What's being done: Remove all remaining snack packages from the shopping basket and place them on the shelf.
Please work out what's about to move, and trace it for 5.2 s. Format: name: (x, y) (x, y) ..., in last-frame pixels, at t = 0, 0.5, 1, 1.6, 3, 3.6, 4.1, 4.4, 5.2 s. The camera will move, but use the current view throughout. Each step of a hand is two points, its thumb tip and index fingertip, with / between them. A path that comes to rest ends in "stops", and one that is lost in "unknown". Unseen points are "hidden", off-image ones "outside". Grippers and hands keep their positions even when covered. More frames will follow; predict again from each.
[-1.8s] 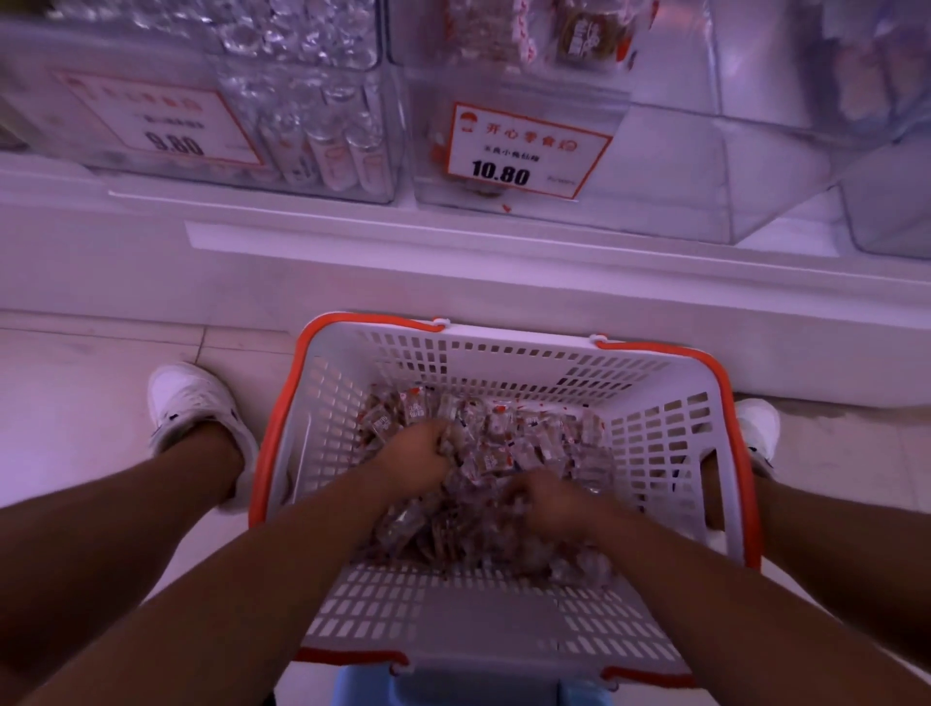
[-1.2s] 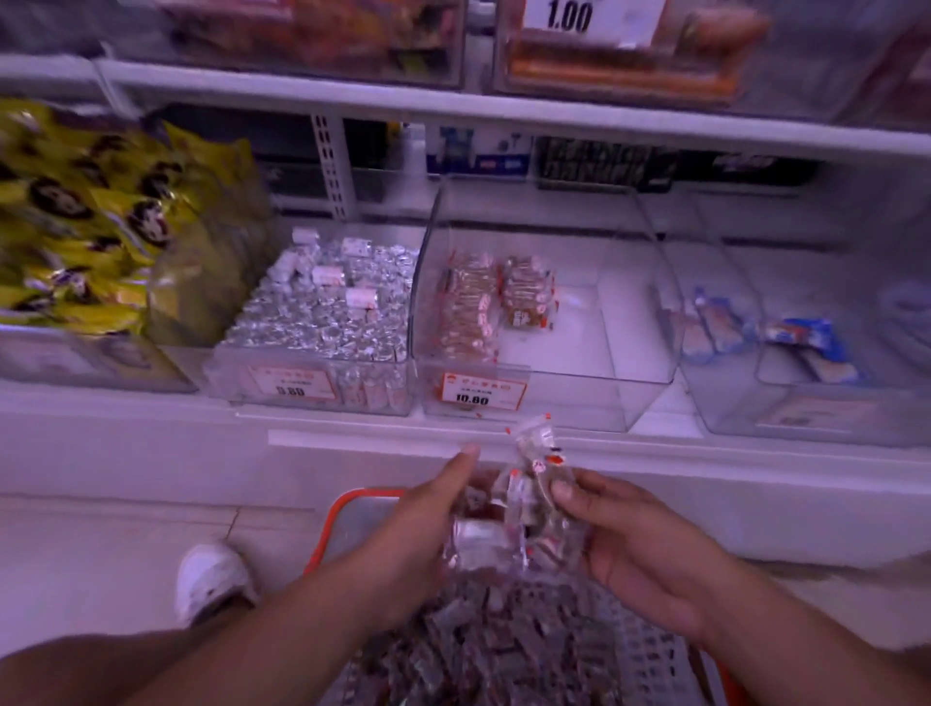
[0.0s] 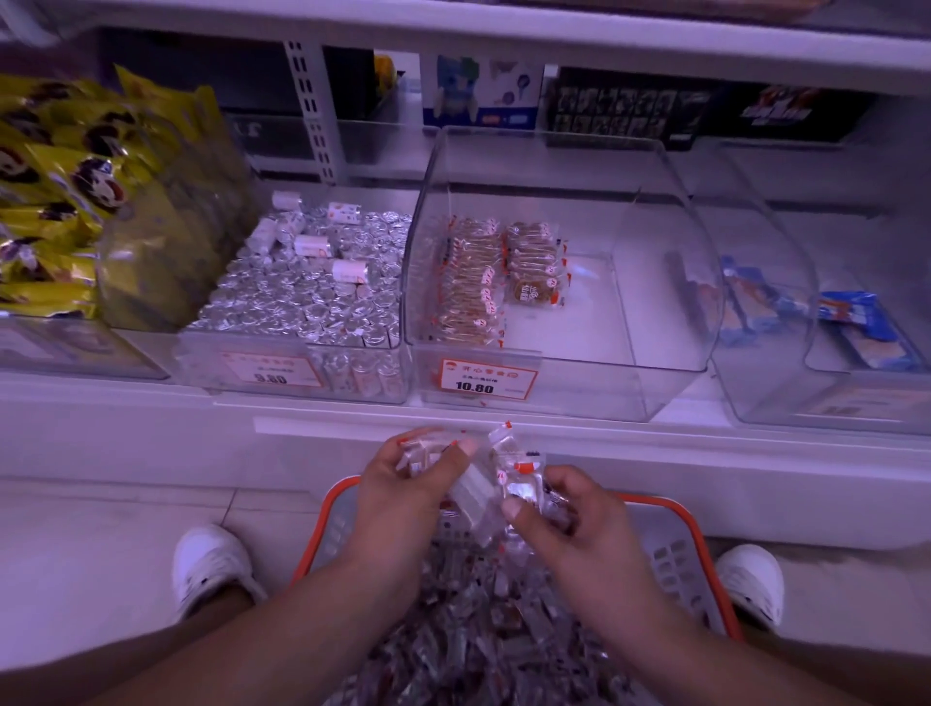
bunch of clear-wrapped brown snack packets: (483, 480) (458, 478) (494, 482) (458, 478) (528, 435) (533, 309) (531, 300) stops
left hand: (483, 442)/(455, 433) (470, 437)/(453, 435) (504, 479)/(485, 436) (477, 463)/(455, 436) (492, 380)/(538, 392) (405, 284)/(401, 253) (412, 293)/(401, 256) (412, 295)/(399, 255) (414, 301)/(399, 258)
right hand: (505, 498)/(511, 484) (500, 529)/(492, 477) (525, 474)/(520, 445) (542, 484)/(551, 400) (514, 472)/(493, 415) (540, 339)/(524, 275) (523, 345)/(539, 263) (520, 340)/(534, 268) (539, 330)/(530, 276)

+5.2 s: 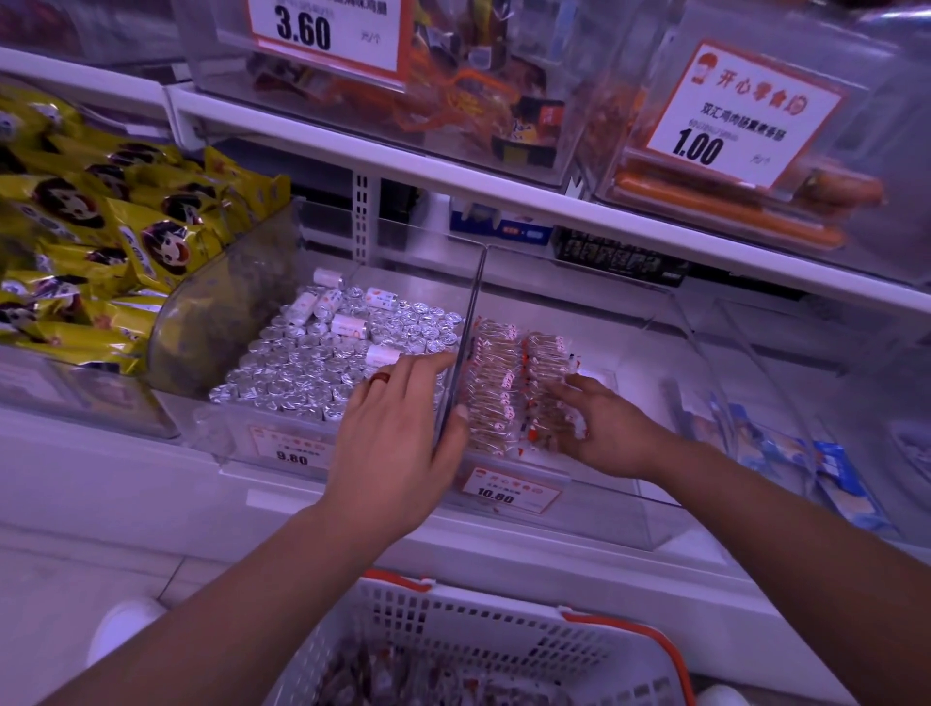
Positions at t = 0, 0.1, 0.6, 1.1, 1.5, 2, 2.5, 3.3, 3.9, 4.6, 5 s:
bunch of clear-wrapped brown snack packets: hidden hidden hidden hidden hidden hidden outside outside (519, 672) (579, 611) (561, 601)
left hand: (457, 406)/(447, 363) (455, 408)/(447, 364) (455, 411)/(449, 361) (475, 604)/(494, 597) outside outside outside outside (432, 648)/(450, 618) (503, 597)/(489, 539) (559, 590)/(581, 560)
right hand: (551, 440)/(546, 385) (554, 439)/(546, 386) (556, 444)/(551, 381) (542, 681)/(522, 660) outside outside outside outside (534, 652)/(540, 675) (606, 580)/(560, 562) (583, 565)/(549, 551)

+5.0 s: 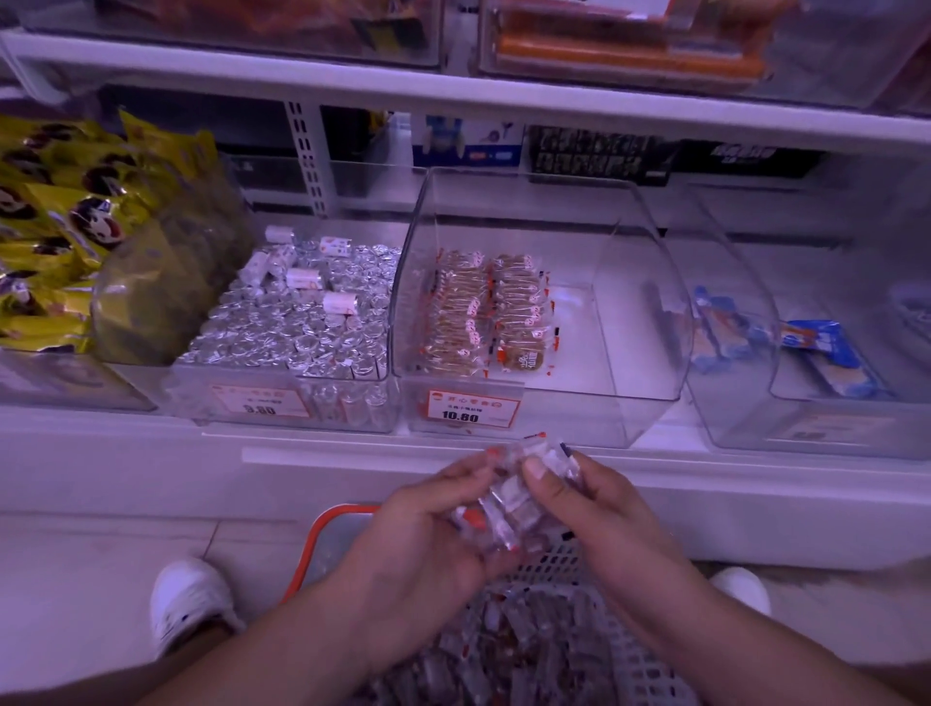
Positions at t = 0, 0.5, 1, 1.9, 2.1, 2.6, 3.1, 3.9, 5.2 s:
bunch of clear-wrapped brown snack packets: (512, 498) (482, 521) (466, 508) (488, 493) (489, 492) (497, 503) (547, 359) (524, 357) (517, 356)
left hand: (504, 487)/(531, 459) (481, 456)/(511, 465) (475, 457)/(472, 458) (491, 509)/(479, 416) (485, 484)/(469, 384) (490, 495)/(513, 445) (426, 363)/(419, 290) (394, 359)/(395, 306) (396, 373)/(393, 310)
right hand: (529, 463)/(504, 457) (465, 555)/(473, 463) (489, 508)/(471, 501) (518, 494)/(469, 483) (517, 495)/(468, 476) (523, 523)/(463, 489) (550, 398)/(531, 368) (520, 393)/(511, 312) (515, 383)/(501, 313)

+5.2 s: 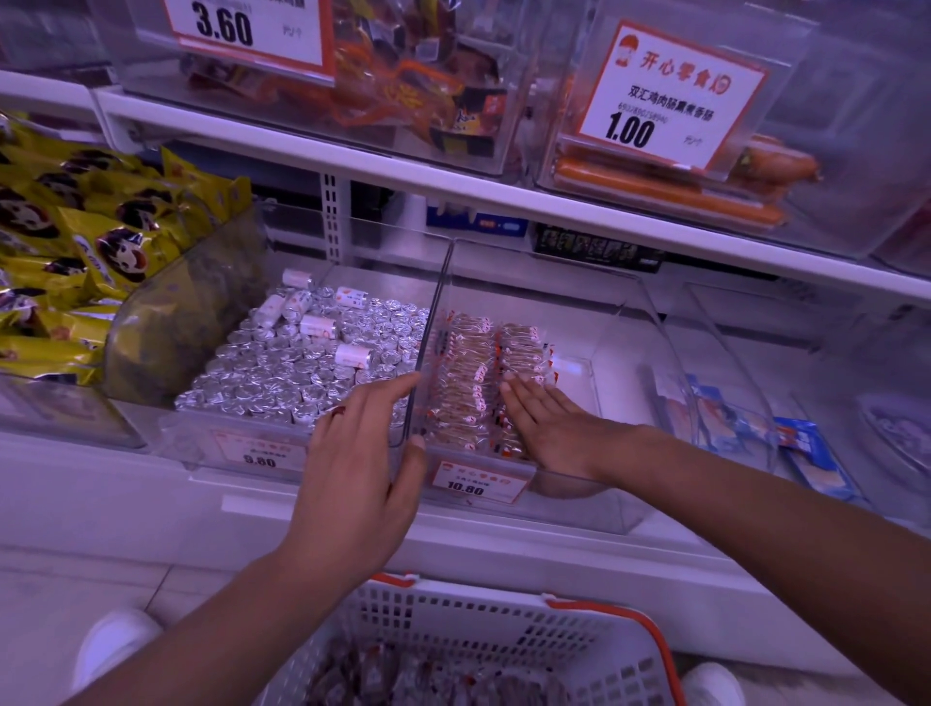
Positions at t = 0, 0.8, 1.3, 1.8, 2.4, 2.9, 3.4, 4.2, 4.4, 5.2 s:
bunch of clear-wrapped brown snack packets: hidden hidden hidden hidden hidden (528, 685) (579, 607) (556, 558) (547, 567) (510, 561)
left hand: (413, 441)/(418, 377) (422, 464)/(421, 392) (428, 460)/(435, 398) (483, 674)/(481, 669) outside/(432, 700) (434, 698)/(426, 695) (555, 589)/(551, 584) (528, 513)/(535, 537) (516, 511)/(541, 549) (498, 509)/(515, 506)
right hand: (517, 454)/(508, 382) (537, 502)/(519, 374) (537, 471)/(498, 378) (571, 660)/(553, 651) outside/(492, 682) (531, 669)/(531, 674) (607, 617)/(576, 590) (556, 562)/(538, 548) (547, 575)/(545, 558) (528, 586)/(521, 533)

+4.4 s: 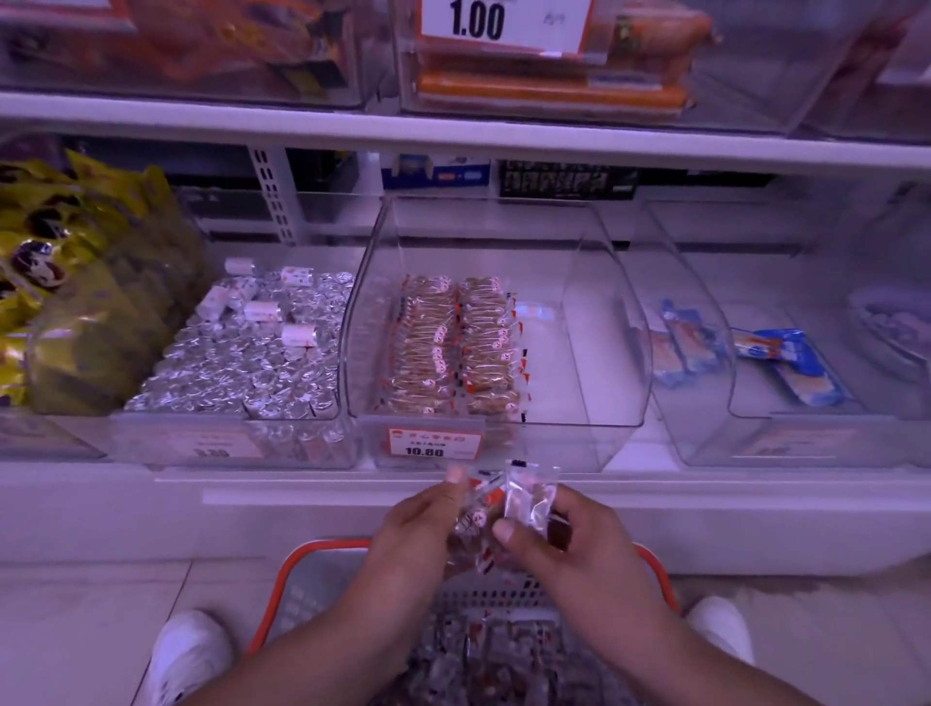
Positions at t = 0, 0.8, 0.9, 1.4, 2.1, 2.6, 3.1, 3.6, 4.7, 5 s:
bunch of clear-wrapped brown snack packets: (502, 515) (465, 515) (479, 510) (476, 487) (668, 354) (560, 289) (548, 320) (523, 393) (504, 404) (509, 416)
left hand: (463, 465)/(498, 498) (444, 466)/(469, 460) (459, 468)/(484, 458) (488, 484)/(500, 450) (499, 421)/(539, 395) (506, 399)/(519, 396) (498, 407)/(509, 410) (498, 395)/(514, 379) (471, 407)/(472, 409) (469, 398)/(482, 404)
right hand: (502, 523)/(498, 507) (487, 536)/(473, 487) (492, 524)/(492, 469) (471, 504)/(451, 473) (691, 391)/(654, 347) (574, 296)/(552, 268) (553, 325)/(542, 287) (537, 408)/(512, 375) (509, 423)/(512, 421) (531, 422)/(513, 415)

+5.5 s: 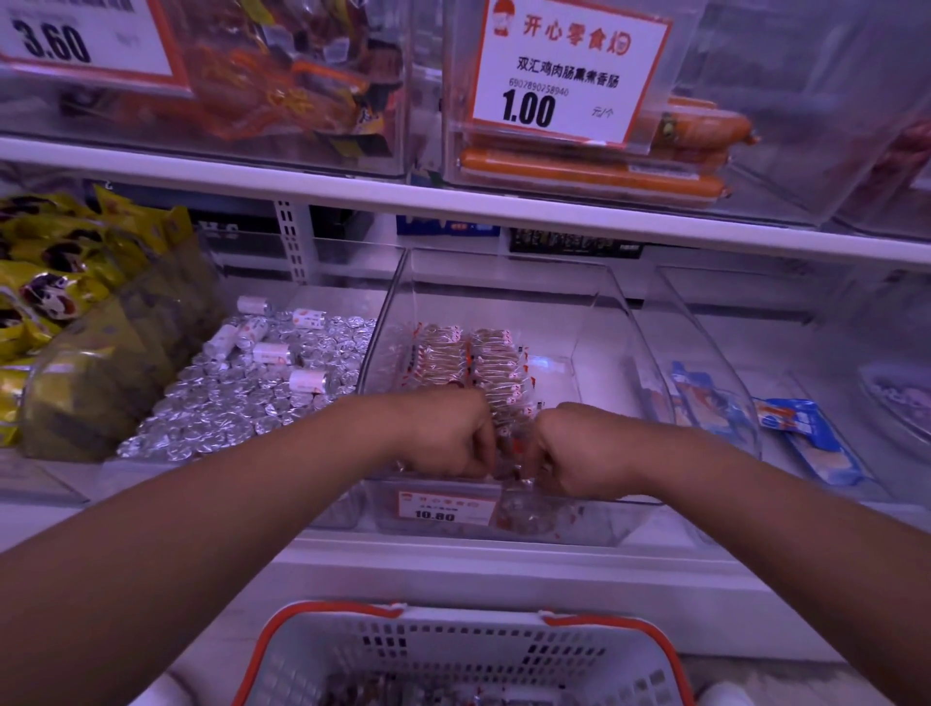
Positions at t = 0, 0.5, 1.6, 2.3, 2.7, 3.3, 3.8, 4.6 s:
bunch of clear-wrapped brown snack packets: (524, 473) (529, 472) (523, 473) (540, 466) (537, 460) (534, 461) (533, 465) (530, 470)
left hand: (483, 469)/(490, 470) (477, 478)/(492, 473) (485, 470)/(492, 472) (518, 485)/(518, 477) (507, 482)/(509, 477) stops
right hand: (542, 472)/(525, 482) (550, 465)/(560, 456) (533, 450)/(520, 450) (566, 424)/(532, 424) (557, 457)/(556, 425) (544, 451)/(535, 418) (554, 443)/(516, 395) (524, 437)/(534, 418)

